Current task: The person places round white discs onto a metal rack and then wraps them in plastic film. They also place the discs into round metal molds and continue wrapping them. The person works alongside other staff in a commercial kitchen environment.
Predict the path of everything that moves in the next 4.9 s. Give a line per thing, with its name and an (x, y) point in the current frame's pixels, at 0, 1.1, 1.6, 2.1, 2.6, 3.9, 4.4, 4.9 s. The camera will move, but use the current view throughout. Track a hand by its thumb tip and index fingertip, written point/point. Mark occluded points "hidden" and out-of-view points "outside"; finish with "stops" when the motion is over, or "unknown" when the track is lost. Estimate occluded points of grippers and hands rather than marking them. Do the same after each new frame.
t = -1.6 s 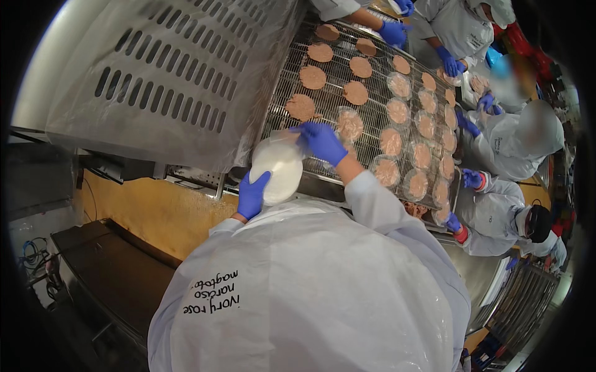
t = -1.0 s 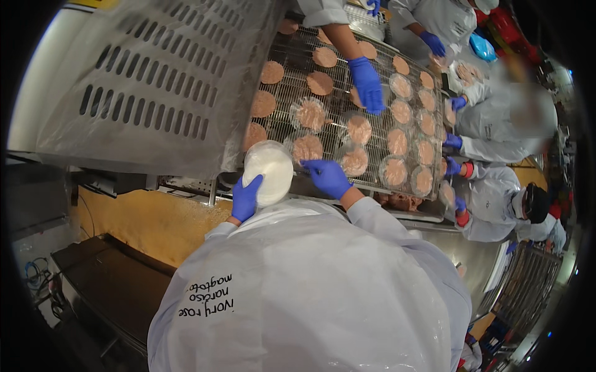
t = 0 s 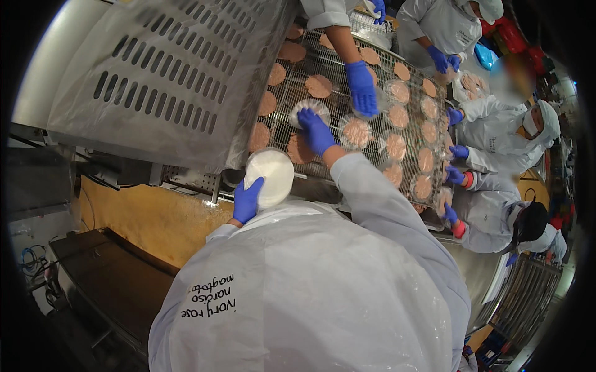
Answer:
stack of round white plastic sheets: (269, 178) (261, 171) (255, 169) (242, 169) (243, 161) (228, 157) (216, 157) (220, 154)
clear round plastic sheet: (308, 114) (330, 124) (330, 124) (330, 124) (330, 124) hidden hidden hidden
clear round plastic sheet: hidden hidden (254, 145) (261, 106) stops
clear round plastic sheet: hidden hidden hidden hidden hidden hidden (235, 94) (246, 105)
left hand: (262, 180)/(261, 174) (254, 173)/(253, 167) (249, 170)/(247, 164) (234, 170)/(233, 164) (236, 162)/(236, 156) (221, 160)/(222, 154) (210, 161)/(211, 157) (213, 158)/(214, 151)
right hand: (305, 125)/(302, 117) (322, 145)/(319, 135) (270, 148)/(272, 147) (265, 123)/(261, 114) (254, 145)/(259, 141) (241, 147)/(243, 143) (242, 101)/(237, 92) (229, 147)/(234, 145)

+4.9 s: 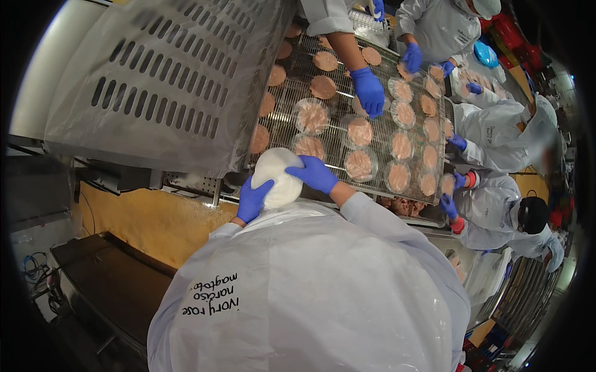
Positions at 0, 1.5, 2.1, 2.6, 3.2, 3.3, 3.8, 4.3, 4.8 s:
stack of round white plastic sheets: (277, 177) (260, 180) (266, 176) (259, 176) (243, 172) (238, 173) (236, 168) (236, 162) (234, 159)
clear round plastic sheet: hidden hidden hidden hidden hidden (270, 140) (285, 146) hidden hidden
left hand: (271, 182)/(268, 173) (253, 185)/(252, 178) (258, 183)/(257, 176) (254, 181)/(251, 173) (235, 179)/(233, 172) (232, 179)/(231, 172) (229, 175)/(229, 168) (228, 169)/(227, 161) (227, 164)/(227, 158)
right hand: (292, 168)/(294, 164) (283, 99)/(278, 89) (322, 144)/(317, 135) (273, 154)/(273, 152) (273, 132)/(266, 124) (275, 149)/(268, 142) (285, 112)/(278, 101) (269, 98)/(263, 90) (298, 133)/(296, 125)

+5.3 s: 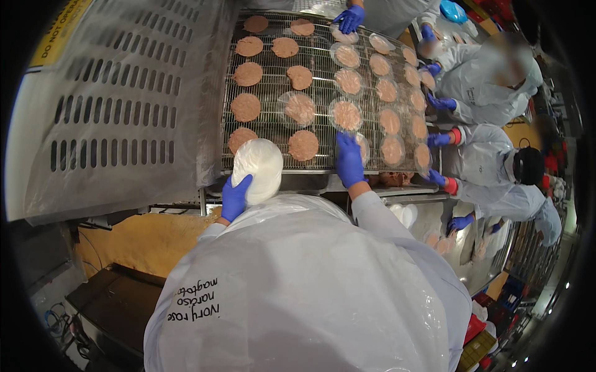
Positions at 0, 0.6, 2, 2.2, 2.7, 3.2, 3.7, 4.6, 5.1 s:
stack of round white plastic sheets: (258, 170) (318, 165) (289, 176) (290, 173) (283, 177) (283, 175) (273, 181) (278, 176) (259, 180)
clear round plastic sheet: hidden hidden (349, 117) (391, 126) (391, 126) (391, 126) (391, 126) (391, 126) hidden
clear round plastic sheet: hidden hidden hidden hidden (304, 103) (369, 120) stops
clear round plastic sheet: hidden hidden hidden hidden hidden hidden (289, 135) (326, 119) (326, 119)
left hand: (252, 177)/(250, 169) (311, 174)/(303, 162) (283, 186)/(278, 177) (285, 183)/(280, 174) (278, 186)/(273, 179) (277, 183)/(273, 175) (268, 192)/(264, 183) (273, 184)/(268, 174) (256, 191)/(252, 182)
right hand: (337, 154)/(334, 139) (340, 148)/(335, 138) (313, 122)/(309, 107) (329, 154)/(322, 142) (304, 98)/(295, 91) (310, 163)/(305, 150) (294, 117)/(288, 116) (290, 153)/(288, 146) (275, 158)/(274, 158)

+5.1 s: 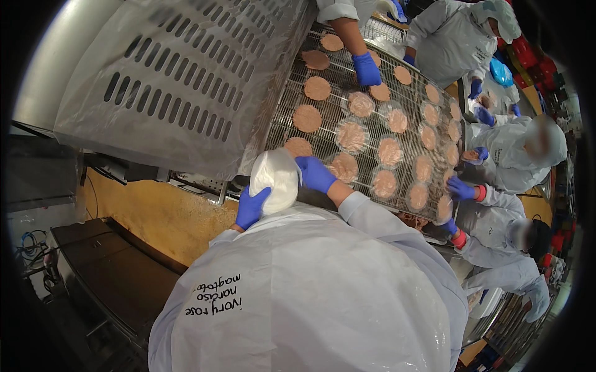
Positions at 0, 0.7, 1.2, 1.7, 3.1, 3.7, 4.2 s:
stack of round white plastic sheets: (275, 180) (266, 175) (268, 168) (253, 171) (237, 161) (238, 153) (241, 146)
clear round plastic sheet: (287, 167) (320, 125) (335, 131) (335, 131) hidden hidden hidden
clear round plastic sheet: hidden hidden (279, 145) (290, 117) hidden hidden hidden
clear round plastic sheet: hidden hidden hidden hidden hidden (296, 130) (294, 142)
left hand: (269, 189)/(267, 180) (261, 181)/(260, 173) (263, 175)/(261, 166) (248, 177)/(246, 170) (233, 165)/(233, 158) (232, 158)/(233, 152) (237, 150)/(238, 145)
right hand: (295, 165)/(295, 165) (316, 148)/(313, 137) (286, 145)/(289, 140) (288, 137)/(282, 130) (281, 124)/(278, 117) (310, 136)/(309, 132) (303, 143)/(303, 140)

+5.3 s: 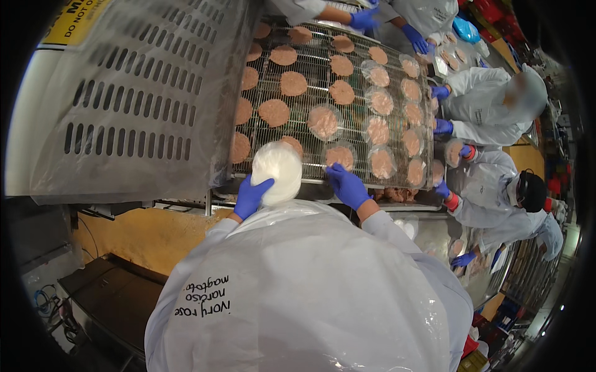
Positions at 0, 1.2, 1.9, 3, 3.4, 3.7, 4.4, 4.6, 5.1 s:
stack of round white plastic sheets: (277, 173) (278, 168) (250, 172) (236, 168) (217, 169) (212, 170) (209, 163) (198, 165) (196, 167)
clear round plastic sheet: hidden (283, 145) (290, 123) (290, 123) (290, 123) (290, 123) hidden hidden hidden
clear round plastic sheet: hidden hidden hidden hidden (215, 142) (219, 119) (226, 123) stops
clear round plastic sheet: hidden hidden hidden hidden hidden hidden hidden (198, 138) (198, 123)
left hand: (273, 181)/(268, 171) (272, 175)/(269, 165) (246, 176)/(244, 169) (229, 172)/(229, 165) (214, 174)/(214, 166) (208, 175)/(207, 167) (207, 170)/(207, 162) (197, 170)/(198, 163) (193, 171)/(194, 165)
right hand: (329, 175)/(327, 162) (295, 153)/(295, 149) (290, 162)/(289, 147) (253, 166)/(256, 155) (237, 137)/(237, 138) (245, 115)/(241, 109) (218, 154)/(221, 150) (218, 127)/(219, 122) (222, 146)/(219, 141)

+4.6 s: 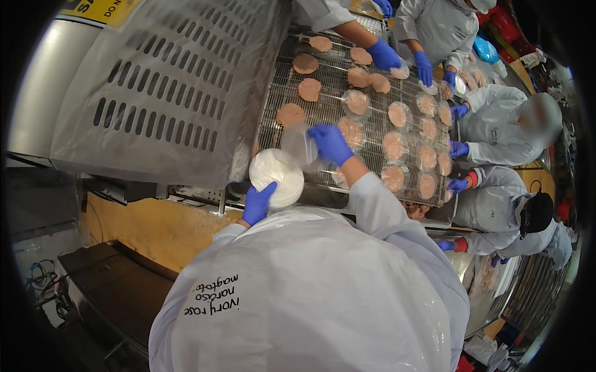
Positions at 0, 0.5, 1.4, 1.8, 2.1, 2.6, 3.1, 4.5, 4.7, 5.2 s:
stack of round white plastic sheets: (277, 178) (270, 179) (254, 173) (251, 170) (248, 167) (249, 160) (236, 162) (221, 156) (216, 156) (205, 157)
clear round plastic sheet: (299, 144) (302, 124) (302, 124) (302, 124) (302, 124) (302, 124) hidden hidden hidden hidden
clear round plastic sheet: hidden (304, 148) (319, 157) (319, 157) (319, 157) (319, 157) hidden hidden hidden hidden
clear round plastic sheet: hidden hidden hidden hidden hidden hidden (265, 115) (281, 124) stops
left hand: (277, 184)/(274, 175) (267, 185)/(265, 176) (253, 180)/(251, 171) (248, 176)/(247, 168) (245, 172)/(246, 165) (243, 165)/(244, 157) (230, 167)/(231, 161) (217, 162)/(218, 156) (211, 161)/(212, 154) (200, 162)/(202, 158)
right hand: (313, 133)/(311, 128) (306, 158)/(300, 150) (310, 139)/(306, 133) (281, 148)/(275, 138) (327, 171)/(327, 161) (259, 150)/(262, 148) (269, 121)/(264, 111) (226, 153)/(234, 149) (221, 137)/(226, 137) (230, 113)/(232, 111)

